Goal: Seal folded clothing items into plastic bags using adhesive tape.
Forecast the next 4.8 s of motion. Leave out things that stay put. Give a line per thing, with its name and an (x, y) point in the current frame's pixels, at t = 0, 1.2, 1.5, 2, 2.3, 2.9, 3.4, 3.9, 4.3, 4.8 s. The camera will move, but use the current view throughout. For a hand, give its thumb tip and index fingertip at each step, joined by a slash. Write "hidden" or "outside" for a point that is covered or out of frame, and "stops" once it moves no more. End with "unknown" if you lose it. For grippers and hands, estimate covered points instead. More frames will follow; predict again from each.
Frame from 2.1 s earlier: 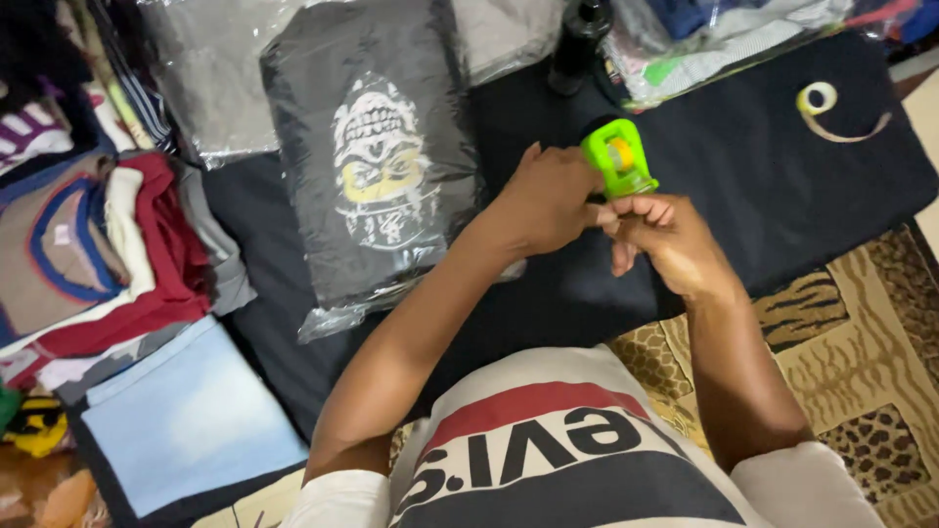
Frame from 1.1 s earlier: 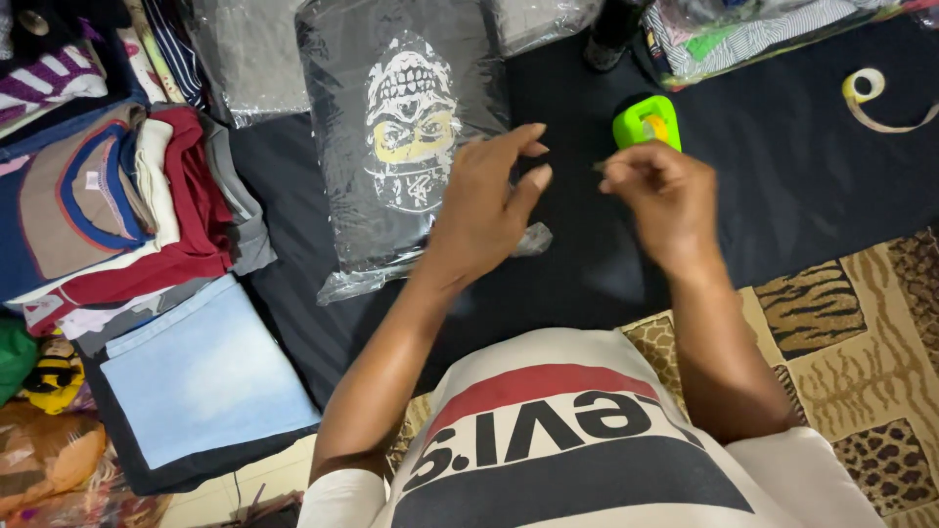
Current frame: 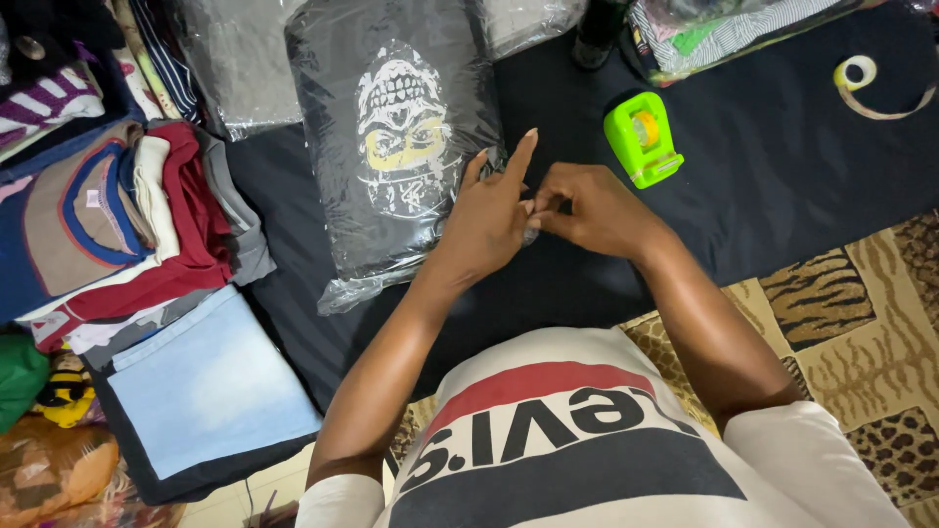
black skull-print shirt in clear plastic bag: (399, 135) (398, 137) (405, 133) (397, 134) (402, 134) (403, 132) (380, 141) stops
strip of clear tape: (531, 217) (538, 212) (528, 201) (511, 197) (514, 188) hidden hidden hidden hidden hidden
left hand: (527, 211)/(530, 135) (523, 219)/(532, 137) (531, 212)/(535, 159) (511, 205)/(515, 156) (504, 204)/(518, 161) (392, 205)/(330, 165) (597, 220)/(594, 181) (610, 221)/(625, 173) stops
right hand: (537, 225)/(546, 217) (543, 214)/(546, 206) (533, 208)/(537, 201) (511, 206)/(514, 193) (509, 196)/(517, 182) (525, 238)/(512, 205) (684, 149)/(672, 142) (653, 163)/(650, 174) (663, 183)/(665, 186) (647, 202)/(649, 203)

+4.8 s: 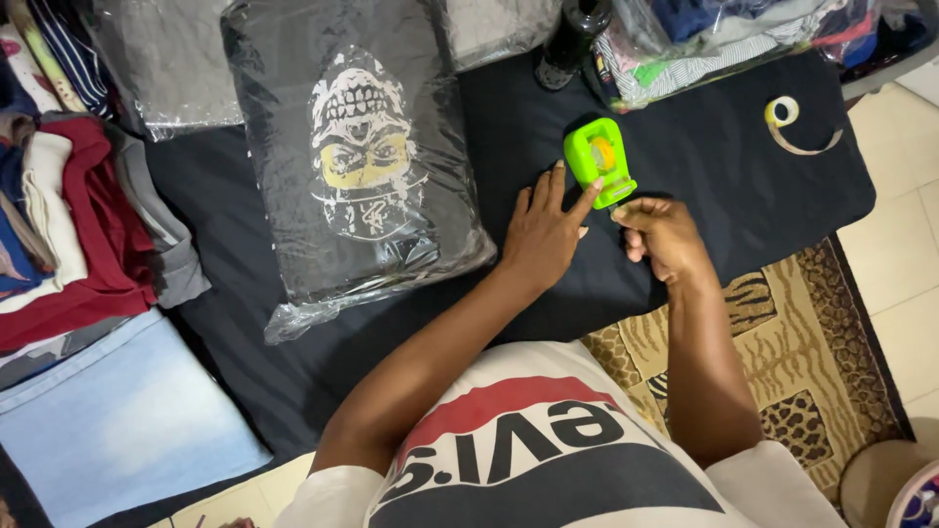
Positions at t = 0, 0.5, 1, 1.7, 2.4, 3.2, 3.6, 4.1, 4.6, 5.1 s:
black skull-print shirt in clear plastic bag: (357, 147) (357, 147) (357, 147) (357, 147) (384, 124) (398, 111) (415, 100) (421, 104) (411, 97) (392, 114)
strip of clear tape: (615, 207) (600, 215) (493, 248) (344, 289) (258, 252) (281, 273) (306, 253) hidden hidden hidden
left hand: (581, 226)/(597, 180) (606, 229)/(600, 216) (469, 272)/(462, 262) (324, 315)/(320, 298) (353, 298)/(338, 285) (350, 248)/(342, 238) (347, 240)/(338, 221) (340, 238)/(336, 218) (335, 238)/(333, 222) (288, 199)/(311, 194)
right hand: (618, 212)/(620, 213) (608, 232)/(603, 221) (525, 232)/(518, 233) (366, 280)/(374, 275) (341, 288)/(269, 246) (279, 283)/(303, 263) (301, 264)/(330, 237) (302, 248)/(328, 216) (309, 217)/(310, 191) (453, 66)/(473, 37)

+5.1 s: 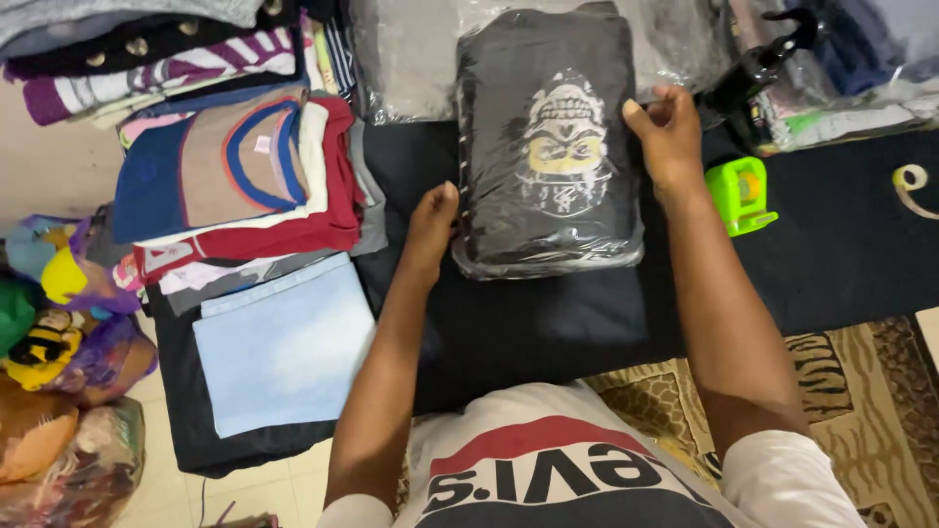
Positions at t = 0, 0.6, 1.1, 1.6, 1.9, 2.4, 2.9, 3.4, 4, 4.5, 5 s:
black skull-print shirt in clear plastic bag: (547, 144) (535, 210) (562, 230) (552, 220) (544, 216) (543, 235) (549, 250) (541, 251) (528, 168) (538, 154) (543, 157)
left hand: (449, 192)/(458, 194) (484, 189)/(447, 191) (547, 170)/(531, 133) (467, 270)/(402, 246) (478, 221)/(417, 187) (467, 145)/(438, 110) (466, 272)/(477, 271) (481, 261)/(465, 256) (479, 127)/(459, 125) (514, 253)/(445, 211) (496, 298)/(434, 269)
right hand: (632, 110)/(653, 93) (598, 234)/(618, 207) (570, 360)/(561, 344) (696, 195)/(683, 178) (668, 244)/(663, 217) (613, 331)/(599, 311) (679, 209)/(673, 180) (586, 225)/(579, 184) (582, 143)/(590, 128) (591, 237)/(629, 157) (596, 358)/(591, 334)

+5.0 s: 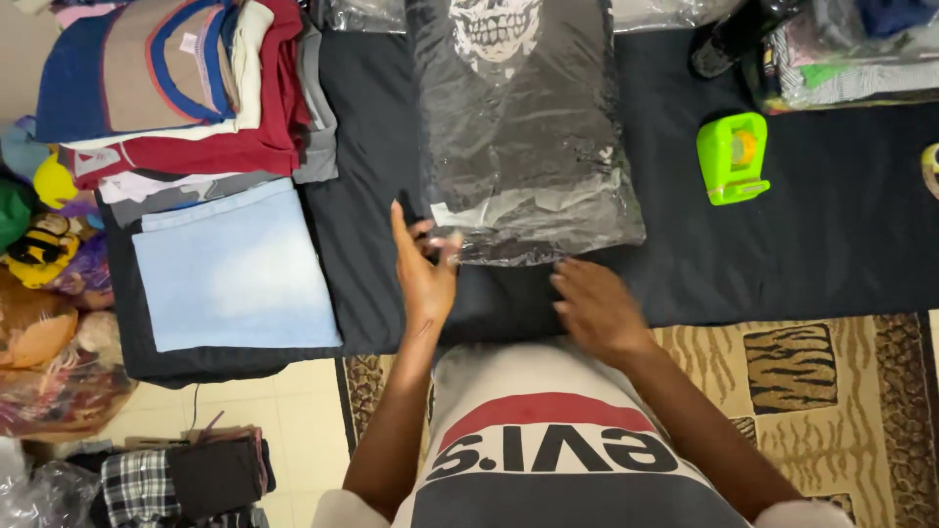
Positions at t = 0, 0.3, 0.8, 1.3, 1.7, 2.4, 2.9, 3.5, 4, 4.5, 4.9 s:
black skull-print shirt in clear plastic bag: (516, 88) (515, 90) (516, 81) (509, 76) (510, 75) (511, 85) (521, 85) (498, 94) stops
strip of clear tape: hidden hidden hidden hidden hidden hidden hidden hidden hidden (713, 224) (685, 233)
left hand: (460, 240)/(394, 207) (435, 237)/(408, 213) (437, 243)/(412, 213) (442, 234)/(408, 205) (474, 227)/(475, 212) (511, 187)/(529, 171) (501, 227)/(522, 213) (690, 206)/(706, 141) (694, 199)/(716, 135) (693, 195)/(717, 133) (686, 204)/(696, 147)
right hand: (558, 303)/(552, 278) (491, 229)/(489, 192) (502, 176)/(475, 134) (495, 203)/(474, 174) (500, 202)/(491, 186) (555, 176)/(539, 162) (594, 245)/(581, 224) (747, 199)/(729, 206) (729, 203)/(727, 207) (719, 227)/(718, 230) (697, 245)/(691, 235)

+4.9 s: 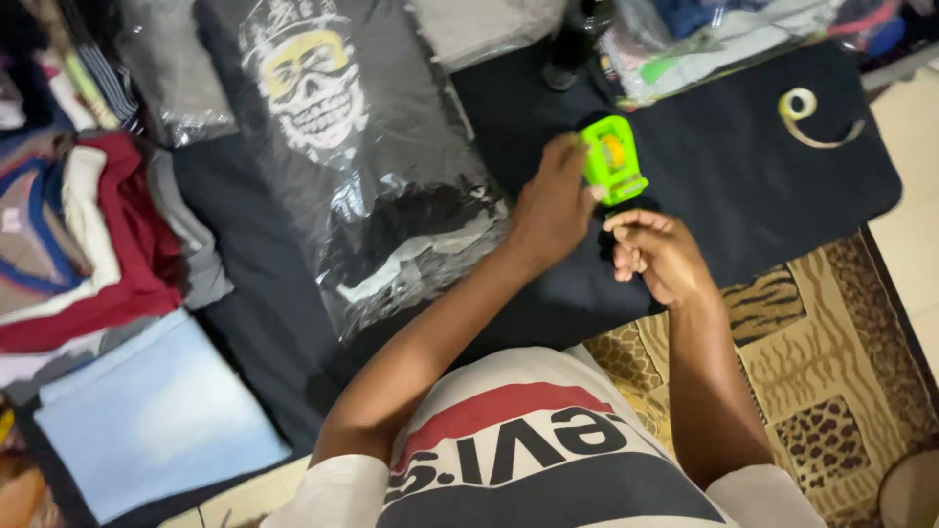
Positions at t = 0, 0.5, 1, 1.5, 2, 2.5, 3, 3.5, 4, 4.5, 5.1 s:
black skull-print shirt in clear plastic bag: (359, 154) (359, 154) (359, 154) (377, 164) (385, 155) (392, 148) (384, 157) (378, 144) (391, 132) (388, 135) (380, 140)
strip of clear tape: (606, 221) (523, 288) (471, 273) (497, 256) (477, 264) hidden hidden hidden hidden hidden hidden
left hand: (594, 199)/(588, 141) (520, 292)/(516, 290) (449, 286)/(451, 291) (429, 318)/(431, 291) (427, 324)/(436, 278) (434, 326)/(438, 273) (436, 285)/(439, 274) (427, 257)/(413, 210) (422, 255)/(421, 176) (445, 243)/(441, 237) (429, 242)/(432, 247)
right hand: (620, 231)/(612, 222) (539, 296)/(535, 285) (502, 279)/(494, 260) (515, 260)/(511, 246) (499, 289)/(480, 262) (469, 301)/(463, 294) (458, 275)/(456, 273) (479, 295)/(470, 291) (469, 245)/(474, 239) (468, 225)/(462, 211) (468, 258)/(473, 241)

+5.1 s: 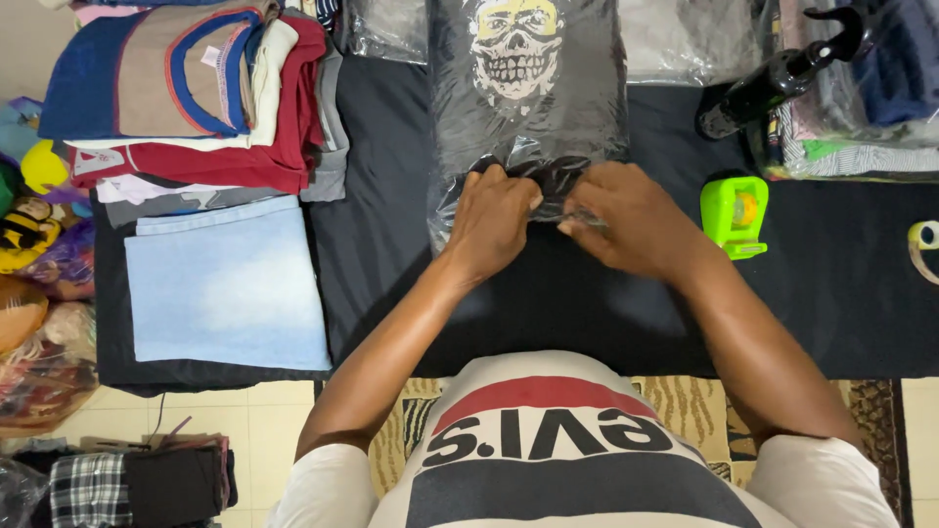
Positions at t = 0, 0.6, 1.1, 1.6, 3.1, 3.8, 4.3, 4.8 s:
left hand: (530, 202)/(529, 209) (541, 216)/(543, 207) (555, 207)/(547, 216) (556, 209)/(548, 213) (503, 222)/(512, 127) (440, 285)/(426, 253) (422, 231)/(421, 236) (391, 193)/(400, 204)
right hand: (565, 228)/(574, 214) (559, 207)/(578, 212) (565, 203)/(577, 211) (560, 234)/(567, 190) (550, 163)/(558, 150) (586, 266)/(611, 233) (634, 208)/(639, 213) (627, 203)/(626, 197)

